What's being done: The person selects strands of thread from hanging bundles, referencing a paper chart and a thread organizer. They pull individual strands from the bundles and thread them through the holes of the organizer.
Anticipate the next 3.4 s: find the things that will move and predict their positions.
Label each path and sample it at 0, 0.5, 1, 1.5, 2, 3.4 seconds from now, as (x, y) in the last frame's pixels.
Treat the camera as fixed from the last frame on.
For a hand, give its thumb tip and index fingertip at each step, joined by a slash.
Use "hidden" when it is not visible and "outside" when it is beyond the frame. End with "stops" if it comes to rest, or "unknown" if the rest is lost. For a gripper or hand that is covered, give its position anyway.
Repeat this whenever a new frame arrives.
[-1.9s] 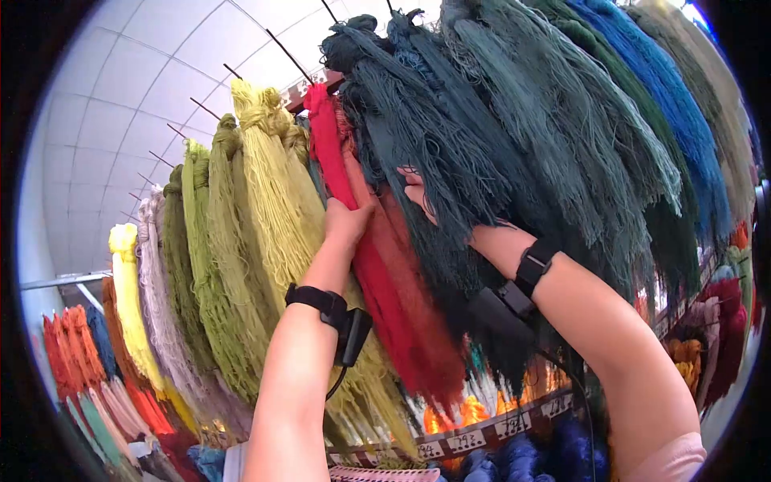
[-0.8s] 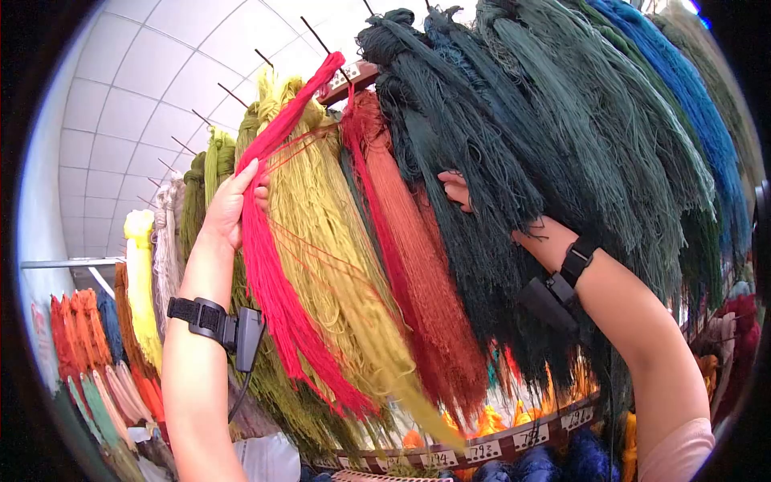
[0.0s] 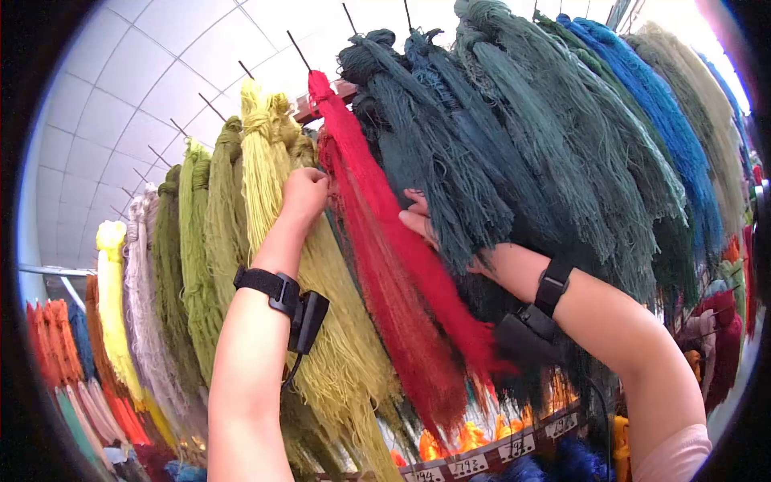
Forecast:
large red thread skein: (392, 229) (392, 229) (375, 231) (383, 209) (538, 235) hidden
thin bunch of red threads: hidden hidden hidden (332, 228) (309, 209) hidden
left hand: (324, 178)/(328, 181) (329, 141)/(323, 145) (326, 146)/(331, 148) (313, 136)/(314, 143) (300, 48)/(303, 54) unknown
right hand: (402, 219)/(407, 192) (405, 308)/(396, 273) (306, 134)/(307, 122) (292, 40)/(286, 41) (432, 52)/(422, 41) unknown

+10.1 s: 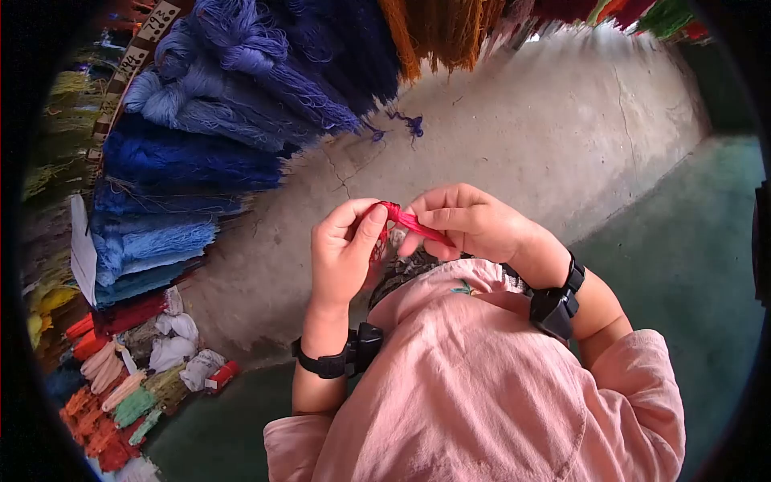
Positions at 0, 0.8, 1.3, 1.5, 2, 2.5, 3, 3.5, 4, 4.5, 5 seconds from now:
thin bunch of red threads: (407, 221) (420, 218) (419, 200) (433, 182) (429, 204) (433, 215) (423, 212) (421, 204) (419, 203) (405, 201) (398, 210)
left hand: (382, 211)/(387, 209) (405, 221)/(402, 218) (391, 211)/(397, 206) (406, 221)/(406, 212) (424, 215)/(425, 210) (419, 229)/(420, 220) (416, 231)/(412, 221) (423, 227)/(420, 219) (387, 217)/(387, 211) (400, 217)/(393, 208) (409, 220)/(408, 211)
right hand: (422, 220)/(405, 223) (426, 235)/(420, 239) (436, 205)/(426, 215) (445, 184)/(428, 188) (440, 218)/(416, 193) (452, 216)/(432, 199) (446, 217)/(434, 215) (432, 214)/(426, 214) (436, 198)/(435, 204) (420, 208)/(417, 205) (421, 213)/(416, 208)

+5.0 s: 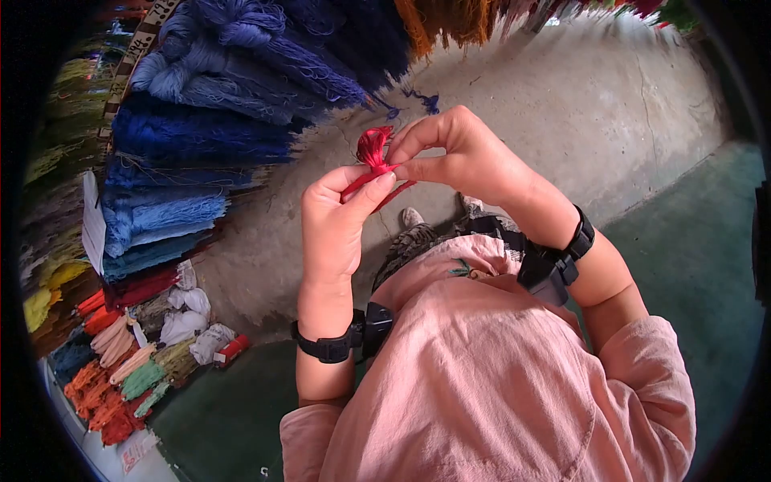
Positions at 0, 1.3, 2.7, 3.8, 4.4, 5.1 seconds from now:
thin bunch of red threads: (377, 169) (233, 215) (152, 226) (134, 205) (137, 216) (135, 219)
left hand: (386, 179)/(387, 171) (208, 264)/(217, 261) (126, 230)/(132, 204) (121, 201)/(134, 172) (125, 213)/(137, 184) (130, 209)/(132, 194)
right hand: (402, 174)/(398, 168) (287, 128)/(303, 144) (161, 200)/(163, 199) (130, 187)/(132, 191) (133, 204)/(134, 204) (133, 202)/(130, 204)

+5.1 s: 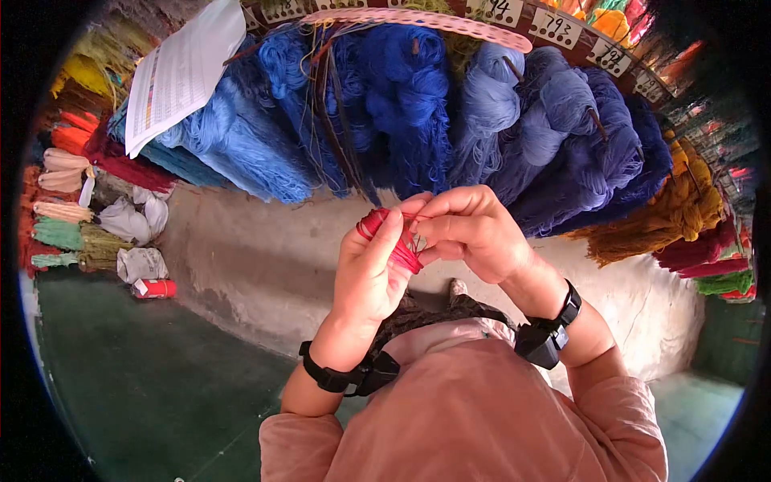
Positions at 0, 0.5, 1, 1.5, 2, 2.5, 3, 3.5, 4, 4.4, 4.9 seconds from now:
thin bunch of red threads: (395, 245) (308, 251) (254, 302) (285, 251) (304, 217) (306, 194) (290, 182) (281, 176) (292, 179) (288, 178) (284, 174)
left hand: (389, 212)/(417, 201) (265, 243)/(267, 246) (210, 309)/(211, 300) (318, 251)/(328, 243) (332, 234)/(334, 207) (335, 192)/(339, 190) (320, 176)/(319, 169) (314, 164)/(310, 155) (318, 175)/(319, 172) (312, 171)/(315, 170) (309, 165)/(314, 167)
right hand: (426, 226)/(416, 221) (557, 196)/(549, 198) (728, 218)/(724, 222) (362, 257)/(359, 257) (332, 217)/(334, 216) (344, 175)/(345, 177) (336, 168)/(337, 164) (327, 162)/(328, 165) (330, 160)/(333, 165) (326, 163)/(321, 161) (318, 157)/(316, 151)

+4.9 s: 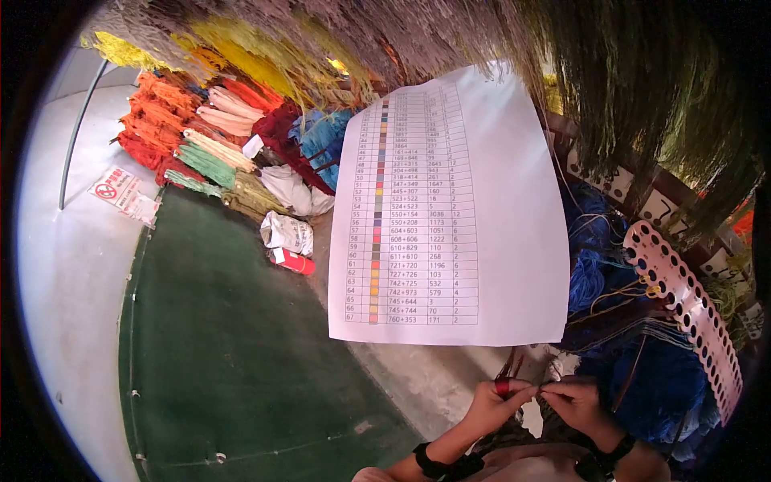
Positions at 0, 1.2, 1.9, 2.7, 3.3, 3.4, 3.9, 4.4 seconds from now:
thin bunch of red threads: (504, 386) (497, 405) (498, 427) (544, 478) (556, 458) (558, 456) (571, 450) (572, 456)
left hand: (531, 391)/(533, 389) (525, 412)/(529, 408) (525, 439)/(526, 434) outside (581, 468)/(583, 462) (584, 467)/(585, 461) (593, 459)/(593, 456) (590, 464)/(589, 464)
right hand: (544, 396)/(546, 388) (540, 422)/(542, 417) (541, 450)/(541, 447) outside (597, 469)/(598, 470) (600, 466)/(600, 467) (608, 456)/(609, 456) (606, 473)/(609, 473)

